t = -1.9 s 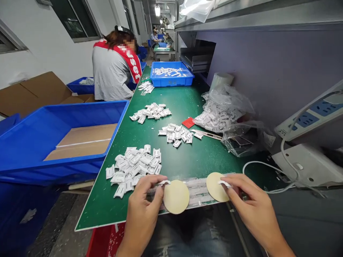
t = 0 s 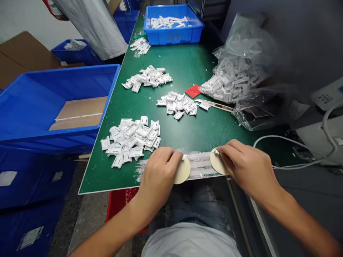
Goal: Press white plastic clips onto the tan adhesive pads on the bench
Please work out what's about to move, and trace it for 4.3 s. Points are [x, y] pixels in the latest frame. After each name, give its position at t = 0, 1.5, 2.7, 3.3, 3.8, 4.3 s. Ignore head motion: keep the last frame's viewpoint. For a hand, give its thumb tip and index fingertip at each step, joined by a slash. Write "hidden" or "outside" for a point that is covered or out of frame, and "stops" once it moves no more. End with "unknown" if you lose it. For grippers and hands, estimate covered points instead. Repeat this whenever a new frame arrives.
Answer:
white plastic clip: [184, 157] [176, 170] [177, 186] [176, 182] [181, 160] [184, 159]
white plastic clip: [217, 151] [219, 167] [221, 181] [217, 177] [215, 159] [214, 151]

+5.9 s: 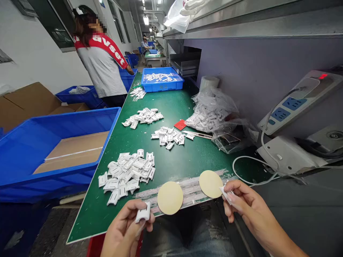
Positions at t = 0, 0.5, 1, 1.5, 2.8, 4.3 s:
white plastic clip: [143, 213] [150, 190] [170, 196] [166, 182] [164, 189] [162, 194]
white plastic clip: [227, 195] [221, 183] [209, 180] [208, 171] [214, 190] [190, 192]
left hand: [149, 210]/[146, 207] [151, 195]/[138, 179] [167, 193]/[170, 196] [164, 187]/[167, 188] [163, 187]/[169, 186] [163, 195]/[158, 189]
right hand: [231, 195]/[223, 194] [220, 183]/[213, 173] [208, 183]/[207, 182] [207, 174]/[208, 175] [210, 184]/[212, 180] [189, 200]/[194, 195]

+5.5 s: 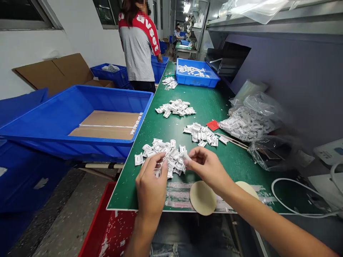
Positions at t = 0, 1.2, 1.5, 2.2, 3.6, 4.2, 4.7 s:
white plastic clip: hidden hidden [205, 142] [193, 178] [206, 209] [206, 206] [208, 205]
white plastic clip: hidden [250, 215] [256, 213] [267, 209] [246, 209] [247, 204] [245, 207]
left hand: [166, 161]/[166, 154] [216, 146]/[212, 140] [208, 143]/[207, 135] [198, 179]/[193, 169] [201, 197]/[205, 196] [201, 197]/[205, 196] [205, 192]/[205, 198]
right hand: [185, 162]/[188, 160] [259, 224]/[250, 221] unknown

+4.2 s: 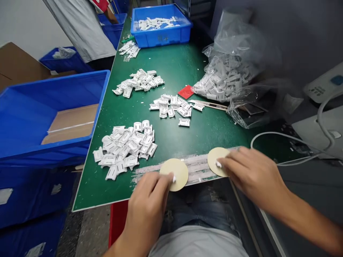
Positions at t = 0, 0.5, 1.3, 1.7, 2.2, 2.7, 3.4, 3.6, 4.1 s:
white plastic clip: [174, 178] [175, 177] [165, 194] [169, 169] [174, 162] [174, 179] [178, 155] [176, 178] [176, 173]
white plastic clip: [219, 164] [217, 167] [241, 167] [220, 159] [213, 150] [216, 172] [212, 147] [219, 168] [214, 164]
left hand: [168, 172]/[173, 169] [170, 166]/[174, 170] [161, 199]/[166, 191] [166, 170]/[172, 166] [167, 170]/[173, 170] [170, 170]/[175, 169] [171, 167]/[174, 168] stops
right hand: [223, 155]/[219, 157] [221, 154]/[217, 157] [239, 172]/[232, 159] [223, 160]/[216, 157] [219, 157]/[213, 156] [221, 161]/[213, 160] [220, 158]/[217, 157] stops

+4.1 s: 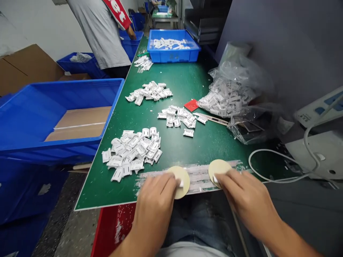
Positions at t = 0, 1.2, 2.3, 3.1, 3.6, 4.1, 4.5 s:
white plastic clip: [180, 183] [160, 192] [167, 176] [176, 152] [180, 161] [179, 189] [181, 185]
white plastic clip: [215, 178] [233, 186] [228, 167] [224, 143] [222, 145] [221, 178] [222, 164]
left hand: [175, 177]/[180, 179] [159, 193]/[164, 185] [169, 178]/[172, 168] [175, 166]/[176, 164] [172, 169]/[175, 166] [169, 177]/[175, 175] [168, 176]/[172, 172]
right hand: [224, 174]/[218, 173] [235, 184]/[228, 175] [233, 169]/[226, 161] [224, 156]/[222, 158] [221, 160]/[221, 163] stops

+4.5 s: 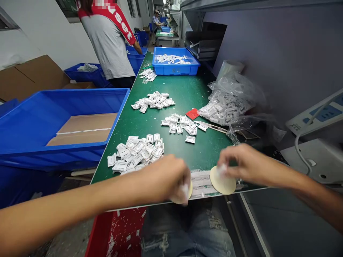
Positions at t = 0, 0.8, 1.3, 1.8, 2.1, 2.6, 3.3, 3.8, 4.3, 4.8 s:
white plastic clip: [184, 190] [184, 196] [183, 200] [157, 158] [149, 158] [149, 145] hidden hidden hidden hidden
white plastic clip: [222, 170] [223, 162] [224, 183] [204, 162] [182, 160] [171, 155] [171, 158] stops
white plastic clip: [190, 139] [190, 139] [190, 139] [190, 139] [190, 139] [190, 139] [197, 148] [240, 171] [235, 175] [225, 172]
white plastic clip: hidden hidden hidden hidden hidden hidden hidden hidden [162, 151] [177, 179]
left hand: [171, 181]/[176, 178] [180, 185]/[180, 182] [175, 186]/[177, 182] [161, 153]/[159, 150] [150, 153]/[150, 150] [152, 145]/[155, 144] [180, 135]/[182, 131] [196, 128]/[194, 127] [167, 149]/[163, 138] [172, 182]/[179, 178]
right hand: [220, 168]/[222, 167] [218, 173]/[221, 174] [220, 169]/[224, 170] [204, 160]/[204, 158] [181, 157]/[182, 154] [169, 152]/[169, 153] [199, 148]/[198, 151] [245, 163]/[234, 157] [236, 177]/[223, 163] [225, 175]/[217, 168]

